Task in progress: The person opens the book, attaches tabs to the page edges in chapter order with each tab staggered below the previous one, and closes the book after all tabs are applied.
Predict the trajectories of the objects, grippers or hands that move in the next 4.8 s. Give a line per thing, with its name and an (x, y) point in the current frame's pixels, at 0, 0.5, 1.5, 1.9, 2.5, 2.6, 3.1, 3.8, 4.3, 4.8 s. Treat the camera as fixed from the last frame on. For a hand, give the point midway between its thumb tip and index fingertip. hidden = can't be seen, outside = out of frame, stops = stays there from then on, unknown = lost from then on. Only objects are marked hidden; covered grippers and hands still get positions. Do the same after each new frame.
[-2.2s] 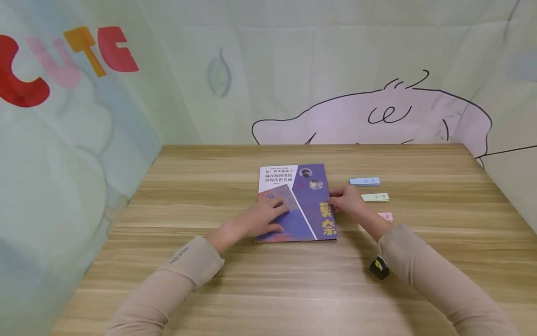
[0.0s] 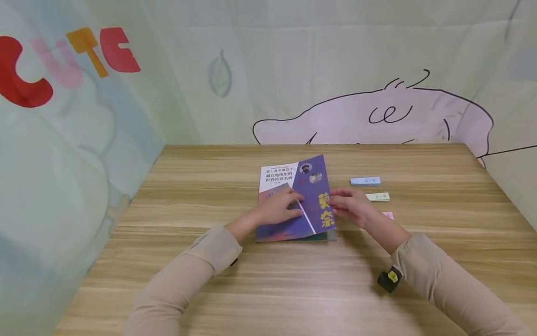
purple-covered picture book: (294, 201) (295, 200) (295, 202) (294, 202) (291, 202) (289, 202) (281, 199) (265, 198) (260, 200) (259, 202)
left hand: (293, 205) (299, 191) (291, 175) (285, 177) (263, 175) (258, 174) (233, 174) (201, 177) (184, 187) (180, 197)
right hand: (317, 197) (311, 190) (287, 184) (280, 183) (270, 194) (269, 196) (262, 205) (249, 223) (243, 232) (241, 235)

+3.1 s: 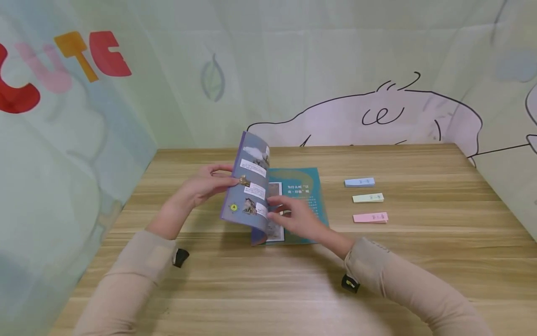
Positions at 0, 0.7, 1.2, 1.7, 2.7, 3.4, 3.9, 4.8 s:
purple-covered picture book: (276, 202) (260, 202) (255, 203) stops
left hand: (227, 177) (195, 181) (178, 192) (174, 202) (177, 209) (179, 209) (189, 199) (248, 183)
right hand: (257, 209) (244, 227) (238, 236) (236, 239) (236, 243) (236, 241) (235, 235) (281, 204)

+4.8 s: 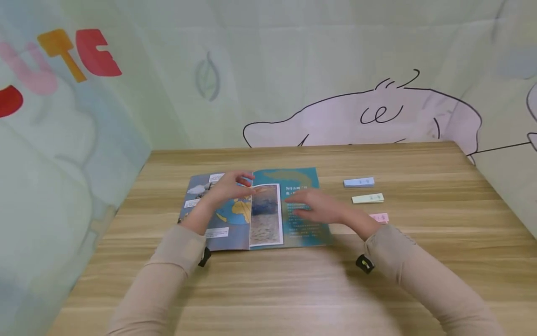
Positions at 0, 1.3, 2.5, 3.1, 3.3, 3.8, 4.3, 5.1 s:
blue sticky tab pad: (359, 182) (358, 183) (355, 185) (354, 181) (353, 181) (351, 187) (351, 199) (347, 229)
left hand: (245, 185) (316, 185) (336, 184) (337, 183) (336, 183) (332, 189) (329, 202) (324, 231)
right hand: (279, 206) (338, 183) (341, 185) (340, 183) (340, 183) (336, 190) (335, 202) (331, 229)

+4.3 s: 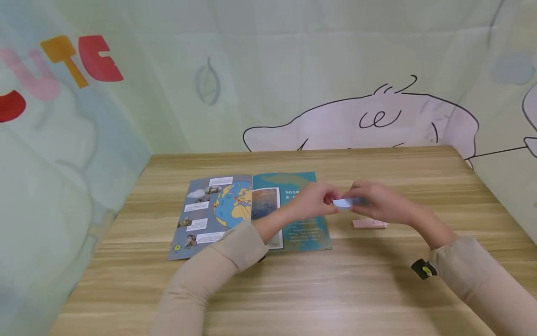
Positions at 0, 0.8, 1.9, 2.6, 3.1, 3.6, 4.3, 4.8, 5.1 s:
blue sticky tab pad: (351, 203) (346, 232) (340, 247) (336, 256) (328, 267) stops
single blue labeled sticky tab: hidden (346, 230) (340, 245) (336, 252) (341, 231) (334, 202) (324, 188) stops
left hand: (329, 205) (324, 235) (318, 247) (315, 254) (305, 266) (306, 264) (300, 194) (302, 193) (305, 194)
right hand: (335, 205) (331, 232) (326, 244) (324, 249) (327, 228) (322, 200) (312, 186) stops

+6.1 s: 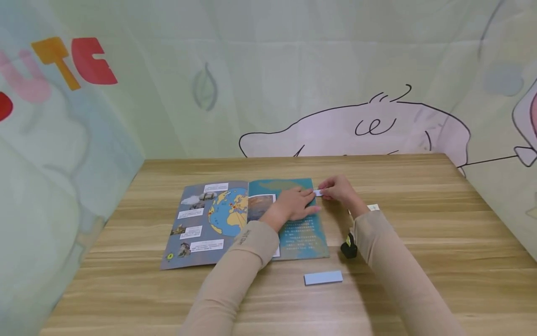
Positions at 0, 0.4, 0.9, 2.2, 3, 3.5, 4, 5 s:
left hand: (307, 200) (305, 198) (303, 198) (283, 204) (275, 244) (274, 248) stops
right hand: (309, 190) (310, 191) (311, 190) (325, 188) (314, 217) (312, 225) stops

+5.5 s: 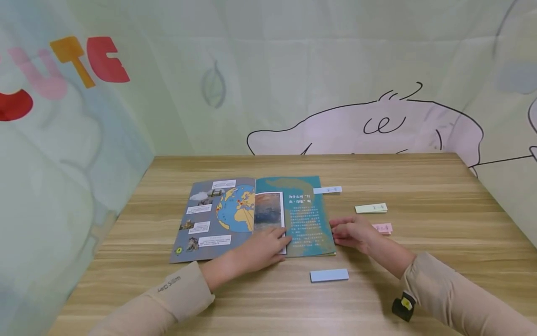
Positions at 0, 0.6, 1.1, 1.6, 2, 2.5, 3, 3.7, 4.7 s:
single blue labeled sticky tab: (327, 189) (327, 190) (327, 183) (322, 179) (315, 175) (304, 170) (291, 169) (248, 170) (190, 183)
left hand: (280, 246) (280, 245) (285, 236) (296, 218) (301, 207) (299, 204) (288, 203) (248, 201) (188, 209)
right hand: (319, 226) (318, 227) (316, 223) (312, 219) (305, 218) (295, 220) (289, 220) (276, 226) (243, 243)

